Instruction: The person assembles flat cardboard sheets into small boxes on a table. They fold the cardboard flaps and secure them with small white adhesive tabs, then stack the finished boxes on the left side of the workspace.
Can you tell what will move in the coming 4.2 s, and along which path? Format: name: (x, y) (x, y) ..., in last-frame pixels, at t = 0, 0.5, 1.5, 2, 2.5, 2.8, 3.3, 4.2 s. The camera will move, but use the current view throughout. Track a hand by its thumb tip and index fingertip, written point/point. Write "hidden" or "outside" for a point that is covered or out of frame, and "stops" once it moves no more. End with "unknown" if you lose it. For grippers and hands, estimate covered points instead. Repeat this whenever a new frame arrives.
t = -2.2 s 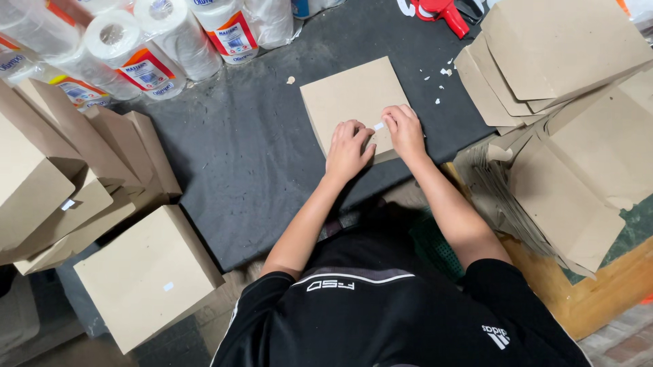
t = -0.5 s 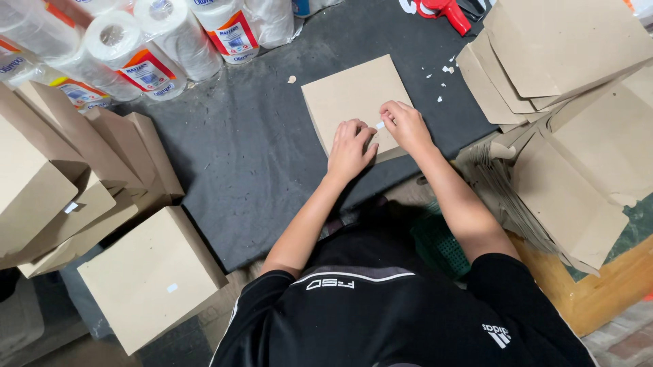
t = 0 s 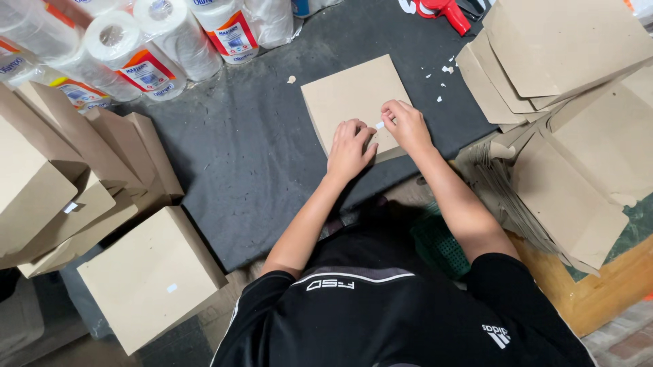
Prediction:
brown cardboard box: (359, 107) (359, 107) (359, 105) (342, 101) stops
small white sticker: (380, 125) (380, 125) (380, 125) (380, 125) (380, 125) (374, 105) (374, 106) (381, 102)
left hand: (375, 146)/(373, 133) (375, 146)/(372, 133) (377, 163)/(373, 131) (332, 152)/(338, 129) (338, 143)/(320, 132) (340, 143)/(319, 132) (340, 141)/(318, 131) (348, 121)/(343, 122)
right hand: (384, 116)/(383, 112) (385, 120)/(382, 115) (380, 116)/(375, 112) (354, 109)/(351, 109) (344, 116)/(339, 117) (343, 116)/(341, 118) (343, 112)/(341, 112) (348, 113)/(349, 113)

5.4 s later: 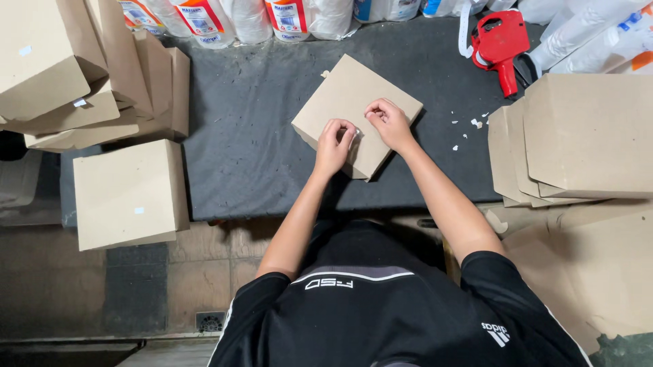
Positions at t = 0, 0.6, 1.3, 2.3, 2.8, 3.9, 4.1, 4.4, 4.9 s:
brown cardboard box: (357, 114) (357, 114) (357, 114) (357, 114) (357, 114) (357, 114) (357, 114) (358, 117) (381, 104)
small white sticker: (357, 131) (405, 125) (404, 120) (339, 119) (333, 136) (458, 134) hidden hidden hidden
left hand: (355, 129)/(354, 129) (383, 130)/(386, 128) (389, 132)/(395, 131) (373, 139)/(375, 139) (376, 151)/(380, 151) (403, 160)/(410, 153) (393, 141)/(399, 135) (350, 104)/(337, 86) (337, 88)/(335, 80)
right hand: (368, 113)/(366, 112) (387, 128)/(404, 138) (393, 133)/(413, 145) (379, 140)/(396, 153) (383, 154)/(402, 169) (462, 150)/(472, 165) (454, 152)/(461, 161) (407, 152)/(415, 158) (415, 151)/(432, 161)

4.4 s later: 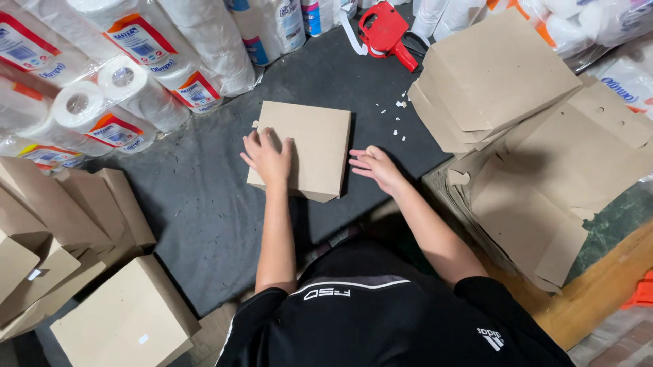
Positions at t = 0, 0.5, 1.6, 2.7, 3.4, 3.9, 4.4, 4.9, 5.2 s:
brown cardboard box: (302, 148) (316, 129) (527, 47) (475, 59) stops
brown cardboard box: (122, 321) (122, 321) (122, 321) (122, 321) (122, 321) (122, 321) (133, 319) (191, 277) (208, 230)
left hand: (289, 140)/(270, 131) (271, 136)/(266, 128) (451, 51)/(456, 18) (317, 112)/(315, 100) (171, 242)/(168, 237) outside outside (166, 332)/(175, 338) (186, 275)/(186, 284)
right hand: (358, 157)/(368, 158) (364, 153)/(383, 154) (541, 117)/(545, 136) (445, 95)/(440, 114) (235, 190)/(251, 196) (180, 291)/(188, 276) (176, 298)/(187, 284) (211, 236)/(225, 233) (239, 197)/(248, 200)

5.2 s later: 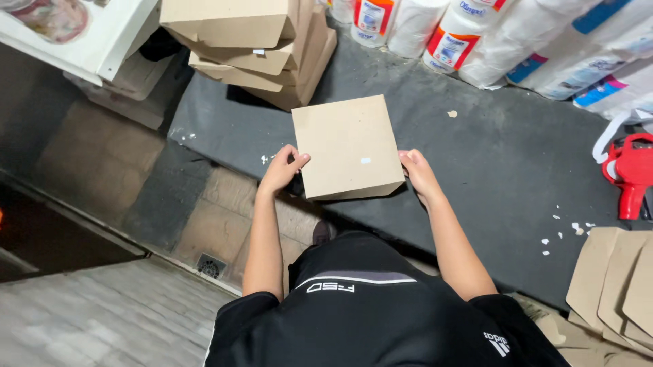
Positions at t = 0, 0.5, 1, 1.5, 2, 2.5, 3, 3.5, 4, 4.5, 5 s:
brown cardboard box: (347, 147) (435, 141) (469, 165) (480, 171) stops
small white sticker: (365, 160) (365, 160) (365, 160) (365, 160) (365, 160) (365, 160) (365, 160) (365, 160) (496, 194) stops
left hand: (307, 158)/(298, 162) (398, 137)/(386, 139) (437, 152)/(425, 153) (456, 162)/(460, 153) (493, 192)/(493, 189) (498, 190)/(495, 188) (499, 195)/(502, 195) (486, 194)/(489, 191) (482, 196)/(489, 192) (482, 196)/(491, 191) (487, 197)/(495, 192)
right hand: (400, 153)/(403, 163) (486, 170)/(487, 181) (520, 201)/(521, 214) (539, 211)/(535, 224) (539, 226)/(530, 229) (532, 224)/(531, 225) (526, 205)/(527, 194) (507, 197)/(514, 191) (501, 194)/(505, 191) (501, 195)/(504, 191) (499, 197)/(499, 193)

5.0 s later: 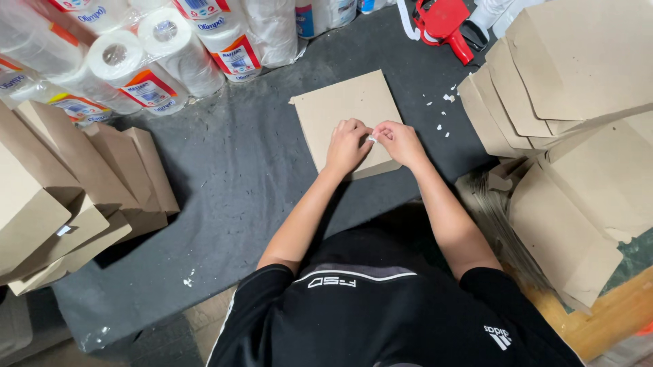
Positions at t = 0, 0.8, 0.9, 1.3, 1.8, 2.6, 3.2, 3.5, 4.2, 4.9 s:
brown cardboard box: (349, 123) (349, 123) (349, 123) (349, 123) (349, 123) (349, 123) (349, 123) (350, 123) (386, 96) (528, 67)
small white sticker: (371, 138) (379, 131) (382, 131) (394, 135) (399, 142) (408, 138) (415, 140) (414, 139) hidden hidden
left hand: (371, 144)/(372, 136) (377, 133)/(376, 130) (381, 132)/(380, 130) (396, 135)/(395, 132) (403, 142)/(403, 140) (400, 141)/(408, 131) (350, 136)/(355, 133) (308, 140)/(296, 138) (335, 135)/(324, 101) (441, 53)/(448, 34)
right hand: (378, 137)/(375, 134) (390, 136)/(382, 130) (389, 136)/(384, 131) (402, 136)/(398, 132) (403, 141)/(400, 139) (412, 138)/(408, 137) (423, 138)/(415, 134) (414, 148)/(408, 142) (454, 150)/(454, 137) (559, 160)/(559, 154)

